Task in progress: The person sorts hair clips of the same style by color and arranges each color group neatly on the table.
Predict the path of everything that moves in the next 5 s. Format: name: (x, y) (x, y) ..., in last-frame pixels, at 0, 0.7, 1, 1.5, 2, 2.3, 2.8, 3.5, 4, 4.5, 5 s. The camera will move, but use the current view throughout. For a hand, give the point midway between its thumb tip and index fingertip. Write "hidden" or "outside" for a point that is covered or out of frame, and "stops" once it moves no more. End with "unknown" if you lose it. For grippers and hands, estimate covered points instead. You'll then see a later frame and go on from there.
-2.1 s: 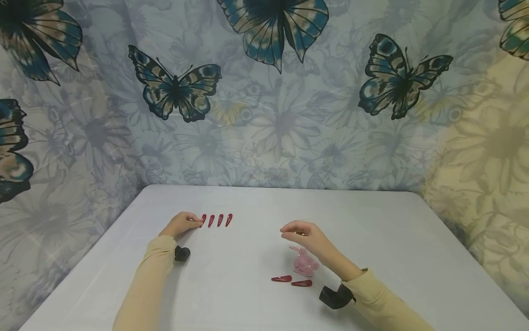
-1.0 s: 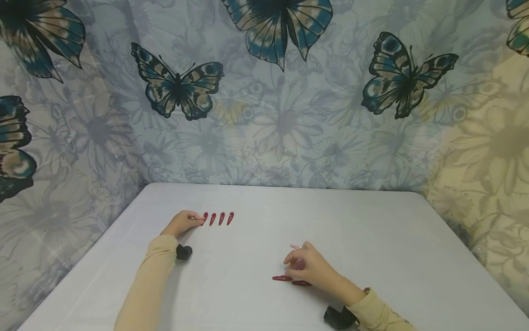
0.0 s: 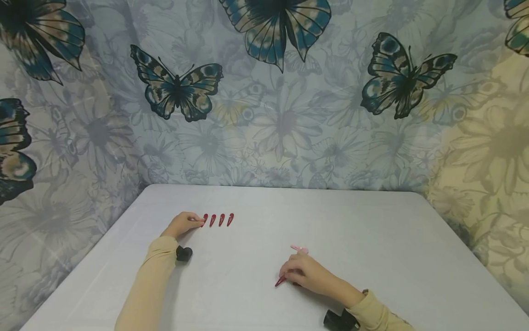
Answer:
red snap hair clip: (281, 280) (287, 286) (290, 275) (285, 265) (279, 250) (273, 240) (263, 230) (250, 223) (244, 222) stops
right hand: (289, 278) (291, 278) (289, 268) (289, 261) (283, 250) (277, 241) (267, 232) (256, 224) (249, 223) stops

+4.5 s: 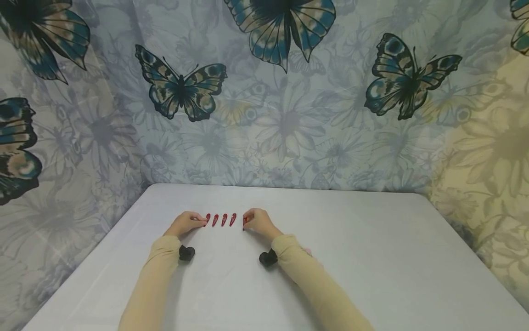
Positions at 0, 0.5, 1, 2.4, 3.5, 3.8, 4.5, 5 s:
right hand: (250, 223) (249, 223) (250, 221) (250, 215) (272, 215) (280, 220) (293, 232) (308, 266)

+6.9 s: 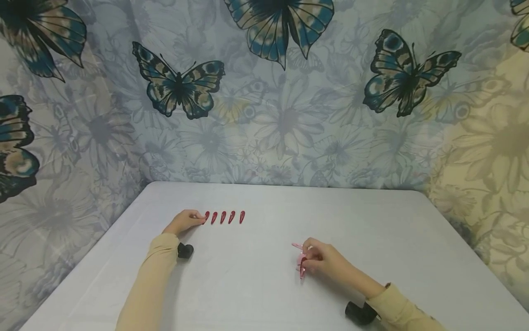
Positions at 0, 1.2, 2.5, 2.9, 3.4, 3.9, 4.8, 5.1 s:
red snap hair clip: (303, 268) (281, 227) (257, 214) (257, 215) (255, 216) stops
right hand: (310, 263) (286, 225) (264, 210) (264, 213) (263, 214) (260, 214) (261, 212) (272, 206)

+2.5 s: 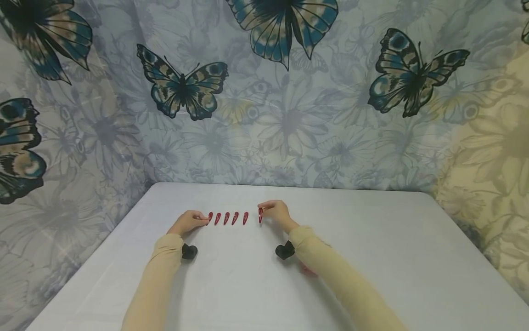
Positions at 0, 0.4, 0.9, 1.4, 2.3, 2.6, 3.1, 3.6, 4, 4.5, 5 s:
left hand: (214, 224) (213, 224) (213, 224) (213, 224) (213, 224) (213, 223) (215, 221) (246, 204) (309, 221) (312, 241) (308, 252)
right hand: (267, 212) (267, 214) (266, 215) (263, 215) (265, 213) (276, 207) (310, 236) (319, 249) (319, 251) stops

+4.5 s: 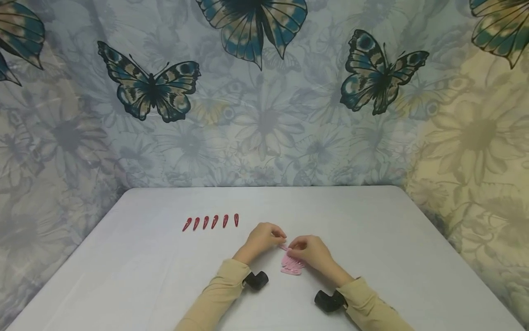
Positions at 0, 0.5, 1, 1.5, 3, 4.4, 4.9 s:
pink snap hair clip: (283, 247) (282, 248) (273, 236) (271, 233) (175, 251) stops
left hand: (292, 239) (289, 250) (283, 241) (284, 236) (183, 252) (187, 249) (185, 248)

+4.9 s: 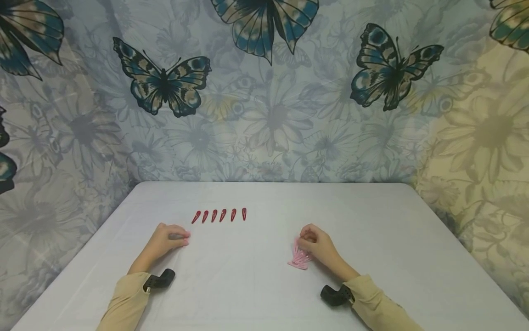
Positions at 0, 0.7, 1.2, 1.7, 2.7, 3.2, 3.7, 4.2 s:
pink snap hair clip: (295, 246) (296, 245) (290, 239) (272, 239) (233, 229) (209, 235) (199, 237) (197, 239)
right hand: (307, 240) (303, 240) (295, 232) (280, 232) (239, 225) (214, 232) (206, 235) (204, 237)

